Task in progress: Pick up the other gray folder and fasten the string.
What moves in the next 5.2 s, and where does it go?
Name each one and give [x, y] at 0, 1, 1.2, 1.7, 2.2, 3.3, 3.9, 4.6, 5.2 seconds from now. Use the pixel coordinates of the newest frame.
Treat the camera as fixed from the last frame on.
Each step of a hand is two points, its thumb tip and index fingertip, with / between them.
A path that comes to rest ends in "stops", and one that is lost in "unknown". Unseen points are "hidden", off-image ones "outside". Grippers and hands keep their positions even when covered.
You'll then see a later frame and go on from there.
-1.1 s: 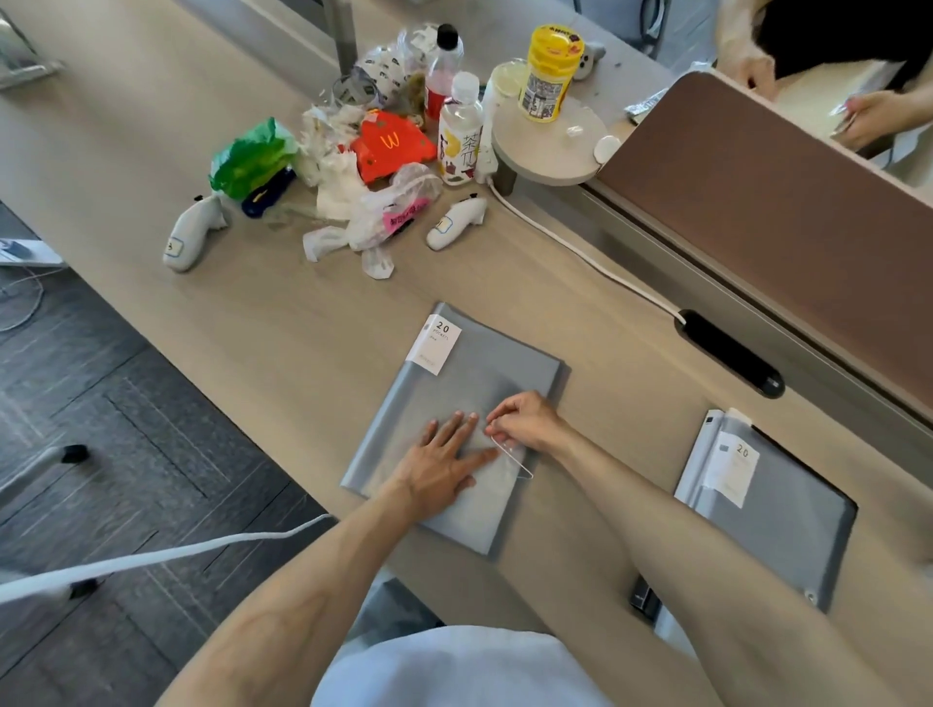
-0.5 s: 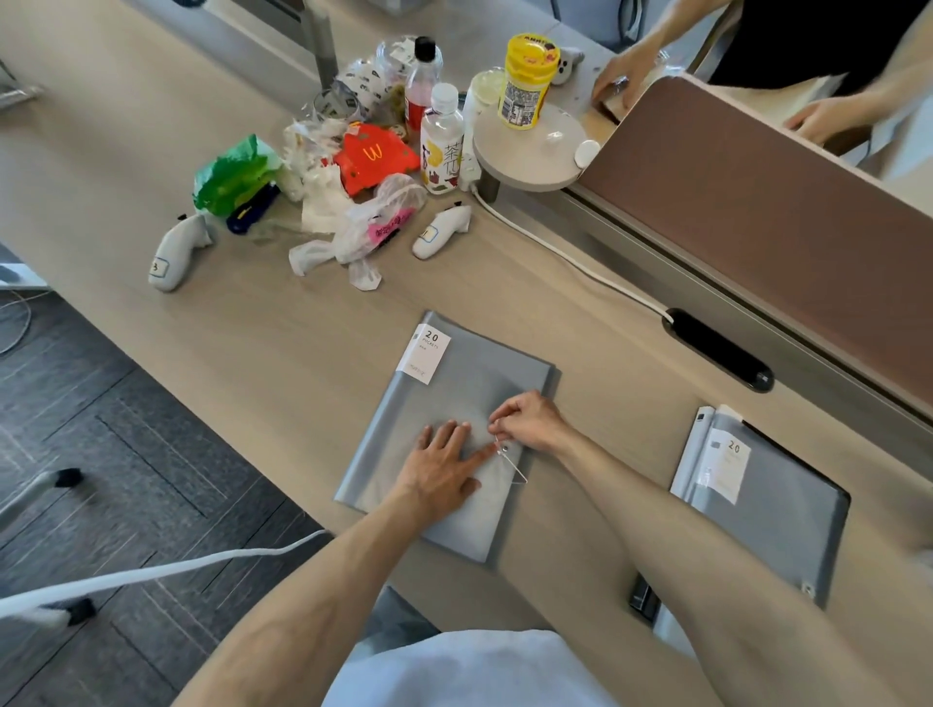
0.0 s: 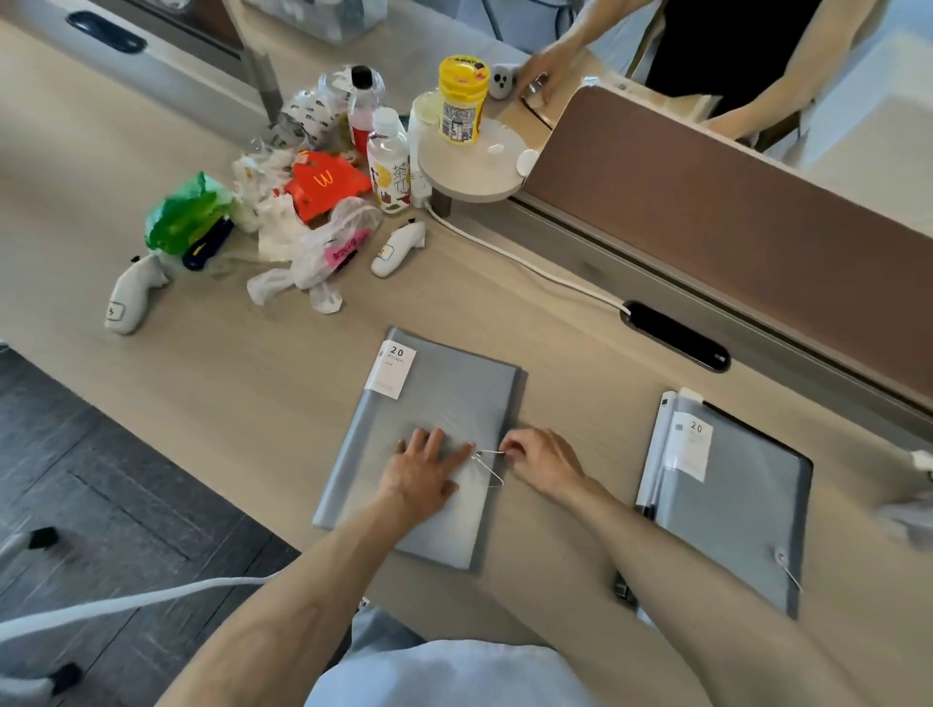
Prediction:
gray string-tie folder: [423, 446] [423, 447] [424, 447] [424, 447] [424, 447] [420, 446] [426, 448] [550, 437] [733, 543]
left hand: [454, 478]/[470, 436] [421, 482]/[446, 451] [414, 503]/[441, 468] [425, 476]/[450, 439] [429, 480]/[450, 442] [425, 485]/[451, 442] [370, 447]/[363, 402] [510, 417]/[507, 402] [693, 517]/[672, 479]
right hand: [513, 455]/[503, 456] [478, 462]/[483, 449] [487, 451]/[496, 442] [509, 459]/[498, 458] [490, 460]/[491, 462] [497, 493]/[490, 482] [503, 488]/[495, 460] [629, 459]/[627, 441] [802, 568]/[789, 572]

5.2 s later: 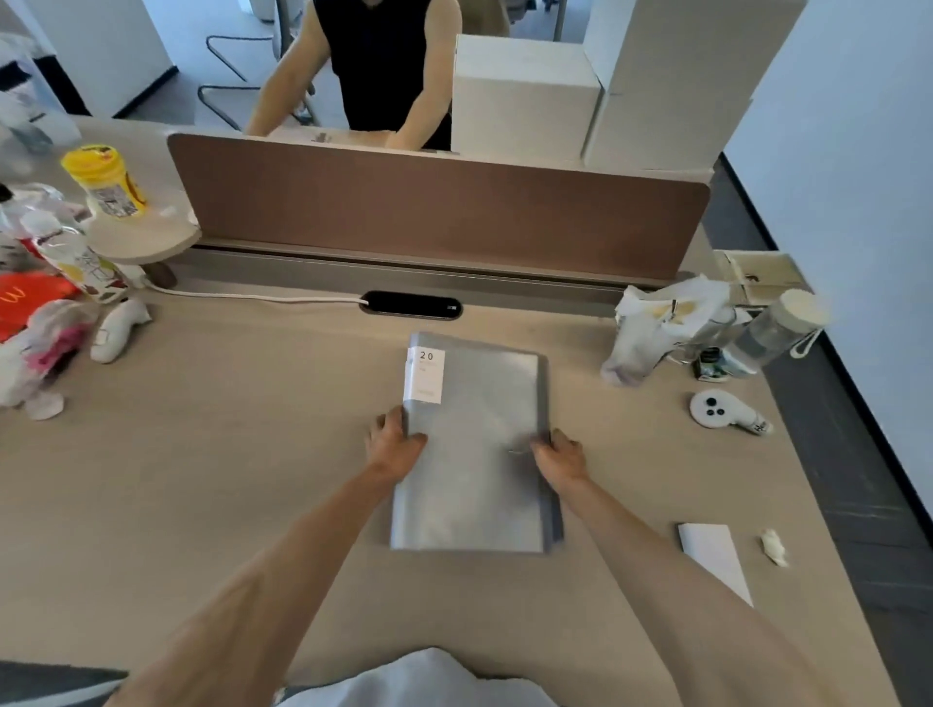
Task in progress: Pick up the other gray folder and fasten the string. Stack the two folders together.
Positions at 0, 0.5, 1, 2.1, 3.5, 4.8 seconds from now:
gray string-tie folder: [474, 445] [482, 452] [480, 446] [288, 374] [433, 405] [540, 398]
gray folder bunched with black folders: [484, 428] [484, 428] [487, 431] [311, 345] hidden hidden
left hand: [422, 438]/[407, 416] [460, 428]/[420, 434] [457, 417]/[447, 420] [233, 378]/[207, 319] [396, 385]/[368, 349] [510, 371]/[488, 362]
right hand: [529, 437]/[538, 447] [534, 437]/[546, 434] [536, 436]/[534, 449] [350, 364]/[385, 337] [476, 401]/[519, 391] [575, 388]/[599, 395]

